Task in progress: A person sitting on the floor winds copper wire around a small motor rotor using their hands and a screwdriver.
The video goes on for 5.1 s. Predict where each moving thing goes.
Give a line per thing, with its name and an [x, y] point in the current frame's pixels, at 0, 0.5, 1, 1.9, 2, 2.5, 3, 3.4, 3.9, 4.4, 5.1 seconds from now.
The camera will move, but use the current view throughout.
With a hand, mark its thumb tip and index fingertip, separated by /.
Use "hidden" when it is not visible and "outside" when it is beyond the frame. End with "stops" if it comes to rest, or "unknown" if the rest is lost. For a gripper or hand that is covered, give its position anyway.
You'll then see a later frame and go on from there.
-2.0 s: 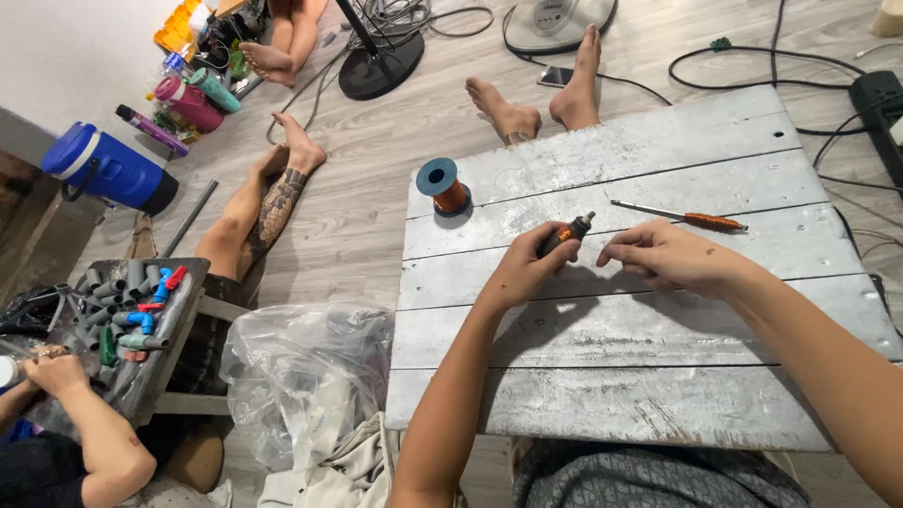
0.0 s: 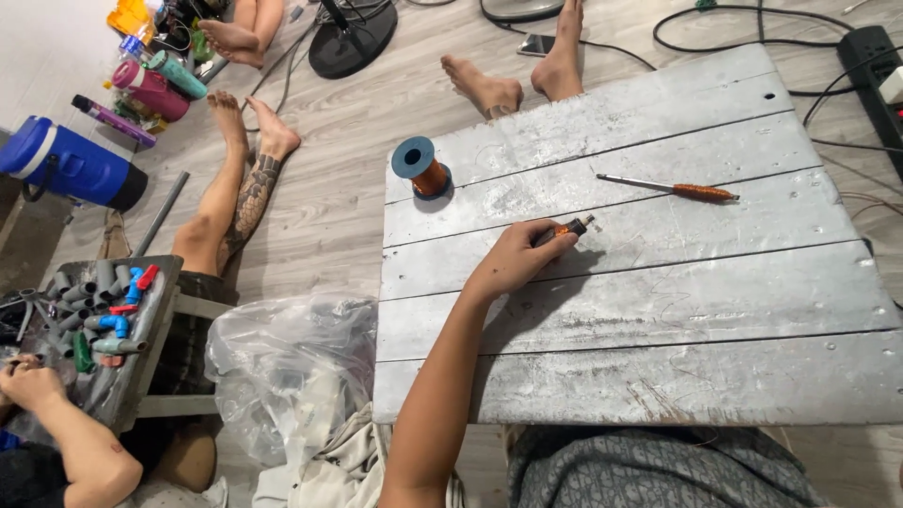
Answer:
small motor rotor with copper windings: [553, 234] [553, 225] [546, 217] [551, 221] [548, 218] [575, 268] [551, 230] [554, 231] [543, 217] [571, 255] [543, 217]
left hand: [575, 238]/[569, 244] [575, 228]/[574, 231] [571, 223]/[568, 219] [574, 236]/[554, 216] [572, 231]/[555, 207] [591, 289]/[588, 261] [572, 239]/[554, 221] [579, 241]/[560, 218] [568, 231]/[553, 207] [591, 277]/[582, 255] [575, 217]/[566, 215]

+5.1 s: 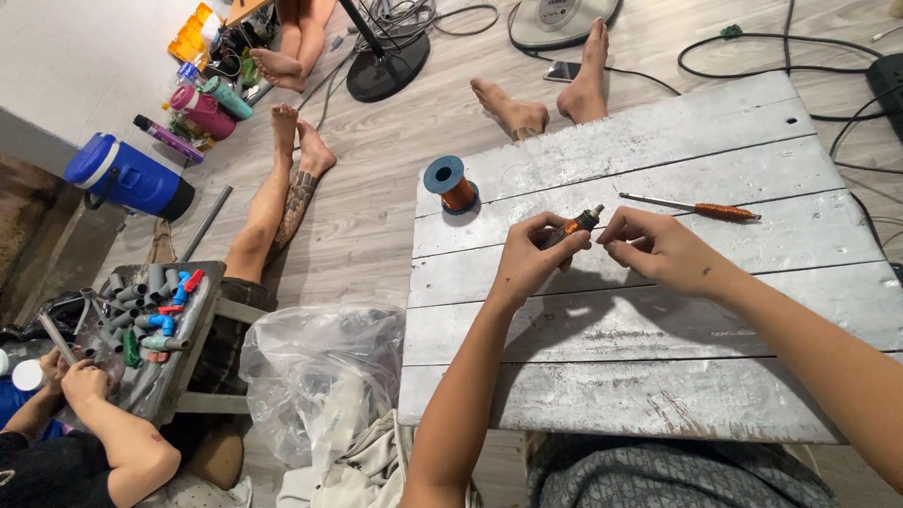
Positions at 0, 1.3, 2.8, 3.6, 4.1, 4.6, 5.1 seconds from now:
small motor rotor with copper windings: [562, 234] [561, 232] [577, 253] [569, 232] [570, 237] [569, 251] [573, 261]
left hand: [593, 234]/[585, 233] [587, 232]/[580, 228] [595, 262]/[592, 242] [596, 238]/[587, 221] [594, 242]/[592, 229] [590, 259]/[577, 240] [595, 275]/[585, 256]
right hand: [614, 245]/[610, 246] [607, 247]/[601, 241] [617, 258]/[617, 249] [620, 244]/[600, 239] [625, 252]/[606, 262] [600, 258]/[605, 254] [618, 260]/[617, 268]

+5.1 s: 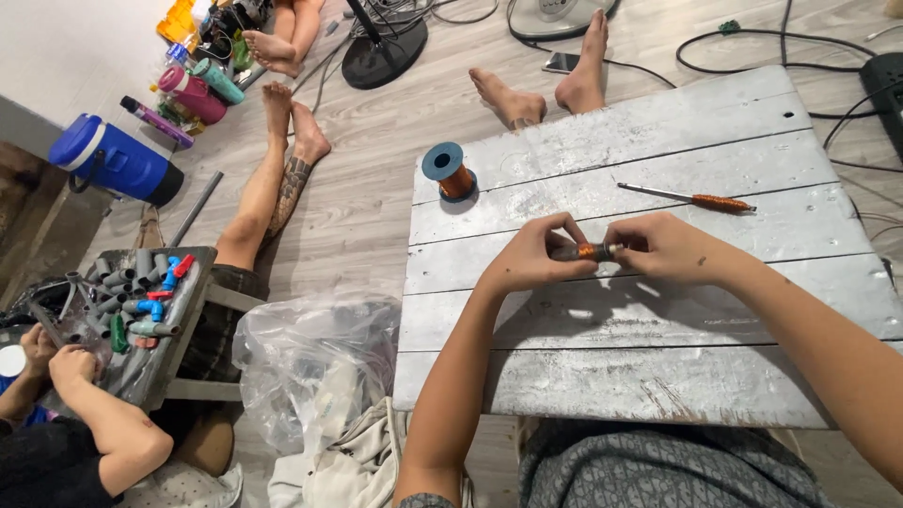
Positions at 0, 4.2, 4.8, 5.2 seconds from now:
small motor rotor with copper windings: [571, 253] [542, 245] stops

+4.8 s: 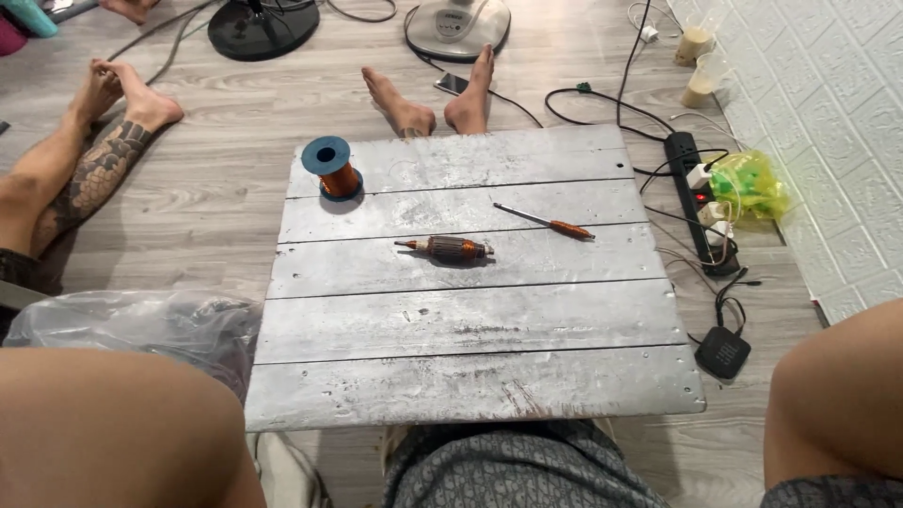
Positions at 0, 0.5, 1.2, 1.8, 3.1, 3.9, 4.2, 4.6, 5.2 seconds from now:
small motor rotor with copper windings: [447, 250] [447, 250] [462, 248] [460, 247] [475, 255] [464, 246] [450, 235] [449, 228] [478, 294]

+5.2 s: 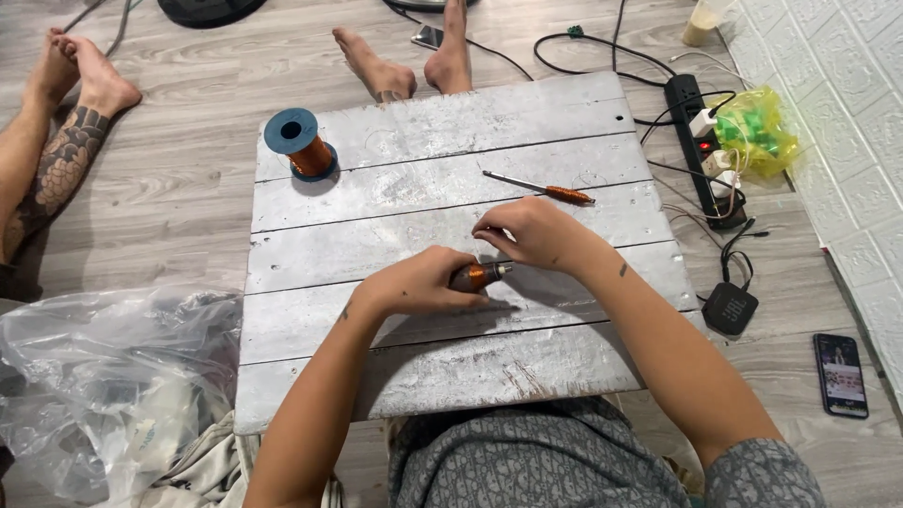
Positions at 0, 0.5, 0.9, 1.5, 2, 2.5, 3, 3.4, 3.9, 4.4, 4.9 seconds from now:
small motor rotor with copper windings: [464, 278] [444, 227] [436, 228] [436, 238] [458, 281] [447, 240] [442, 235] [436, 229] [453, 236] [447, 236] [443, 230]
left hand: [481, 304]/[471, 294] [473, 239]/[451, 245] [462, 247]/[451, 247] [465, 255]/[449, 257] [475, 305]/[456, 302] [468, 261]/[446, 265] [468, 246]/[460, 241] [461, 238]/[451, 233] [474, 248]/[455, 229] [467, 248]/[449, 227] [460, 242]/[445, 220]
right hand: [481, 233]/[482, 234] [477, 235]/[476, 239] [486, 228]/[468, 232] [493, 239]/[472, 248] [481, 242]/[476, 251] [474, 244]/[477, 244] [480, 228]/[478, 223] [508, 214]/[509, 208] [493, 241]/[457, 177] [493, 226]/[462, 199] [474, 239]/[475, 236]

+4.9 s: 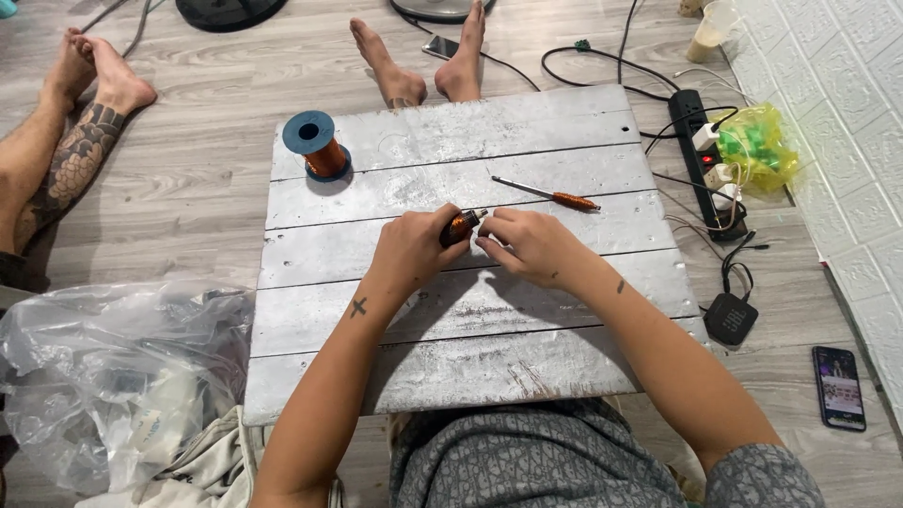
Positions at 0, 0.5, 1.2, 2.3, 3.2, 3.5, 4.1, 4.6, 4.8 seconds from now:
small motor rotor with copper windings: [451, 231] [451, 229] [446, 227] [466, 280] [454, 237] [464, 226] [464, 240] [481, 239] [485, 241]
left hand: [468, 243]/[454, 221] [462, 243]/[447, 220] [455, 247]/[439, 226] [474, 286]/[456, 300] [472, 228]/[466, 252] [476, 222]/[480, 243] [470, 231]/[476, 248] [488, 231]/[480, 263] [493, 233]/[480, 268]
right hand: [483, 240]/[483, 237] [484, 246]/[481, 245] [483, 251]/[463, 236] [488, 247]/[489, 254] [492, 244]/[485, 235] [506, 243]/[503, 238] [497, 250]/[492, 244] [502, 250]/[502, 250] [501, 253]/[497, 250]

